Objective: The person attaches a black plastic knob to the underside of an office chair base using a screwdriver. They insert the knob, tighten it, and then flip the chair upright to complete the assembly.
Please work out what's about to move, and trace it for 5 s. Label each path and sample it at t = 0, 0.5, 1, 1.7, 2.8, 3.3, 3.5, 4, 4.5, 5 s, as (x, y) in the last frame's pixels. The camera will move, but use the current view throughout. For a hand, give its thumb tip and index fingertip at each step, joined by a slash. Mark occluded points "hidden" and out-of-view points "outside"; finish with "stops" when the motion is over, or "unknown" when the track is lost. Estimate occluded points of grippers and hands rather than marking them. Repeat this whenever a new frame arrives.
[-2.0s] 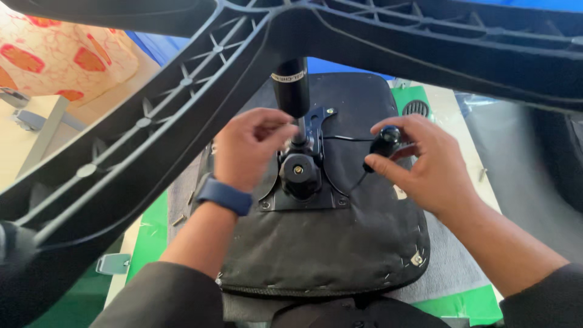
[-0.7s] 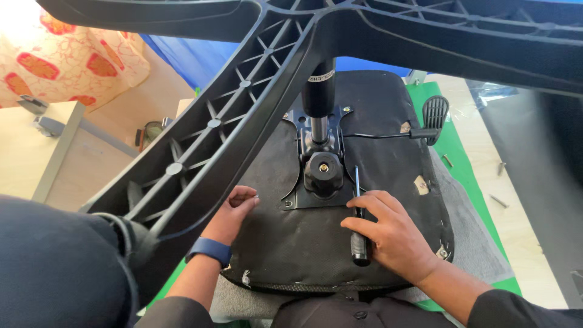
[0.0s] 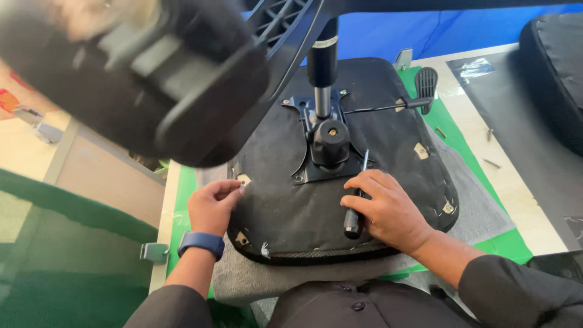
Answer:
black-handled screwdriver: (358, 200) (337, 213) (343, 218) (350, 216) (403, 189) (398, 190) (404, 181) (431, 161) (442, 184) (444, 168)
small metal screw: (242, 184) (219, 200) (218, 201) (215, 203) hidden hidden hidden hidden hidden hidden
left hand: (241, 190)/(237, 184) (218, 204)/(213, 197) (211, 204)/(207, 197) (211, 209)/(208, 203) (342, 185)/(301, 156) (345, 165)/(311, 136) (327, 144)/(311, 135) (330, 136)/(319, 133) (331, 141)/(321, 140) (331, 139)/(316, 127)
right hand: (363, 213)/(345, 201) (340, 223)/(322, 218) (350, 228)/(329, 221) (357, 228)/(337, 221) (414, 203)/(394, 196) (406, 197)/(390, 189) (410, 185)/(397, 180) (437, 171)/(430, 157) (440, 186)/(447, 179) (438, 161)/(444, 156)

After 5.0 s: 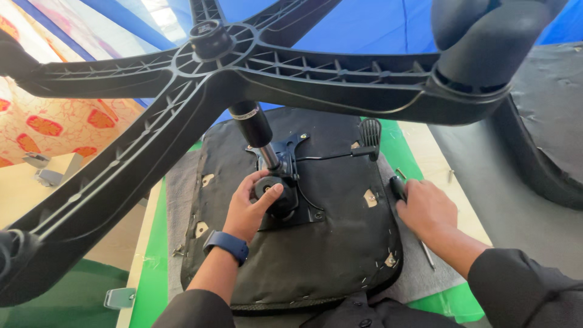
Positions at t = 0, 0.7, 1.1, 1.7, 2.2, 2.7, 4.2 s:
black office chair with wheeled base: (272, 164) (281, 163) (282, 159) (283, 157) (279, 154) (278, 147) (283, 156)
left hand: (279, 187)/(272, 173) (233, 262)/(226, 287) (236, 264)/(216, 281) (232, 256)/(239, 276) (227, 250)/(233, 269) (216, 237)/(215, 246) (224, 245)/(220, 254)
right hand: (401, 201)/(409, 196) (269, 140)/(282, 109) (269, 130)/(275, 99) (265, 128)/(273, 97) (263, 126)/(267, 94) (270, 112)/(274, 83) (293, 124)/(297, 107)

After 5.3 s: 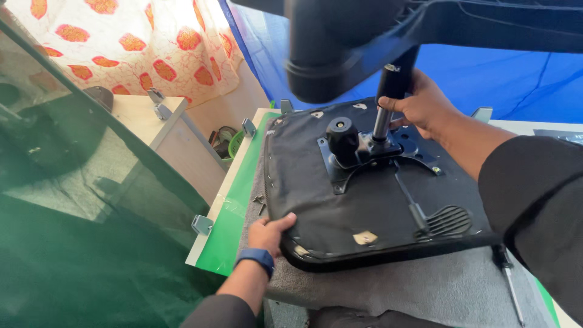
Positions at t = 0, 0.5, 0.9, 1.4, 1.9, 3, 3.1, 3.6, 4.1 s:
black office chair with wheeled base: (380, 137) (385, 151) (374, 156) (370, 145) (374, 150) (374, 152) (374, 153) (375, 151) (372, 156)
left hand: (292, 215)/(280, 217) (267, 170)/(259, 169) (274, 184)/(261, 169) (294, 218)/(293, 231) (288, 201)/(297, 212) (310, 235)/(317, 243) (311, 237)/(317, 245) (300, 230)/(277, 241) (335, 215)/(338, 206)
right hand: (380, 102)/(386, 77) (387, 114)/(403, 86) (375, 127)/(380, 108) (371, 117)/(373, 98) (370, 113)/(384, 96) (377, 115)/(378, 99) (377, 119)/(377, 101) (393, 130)/(397, 107) (463, 232)/(455, 218)

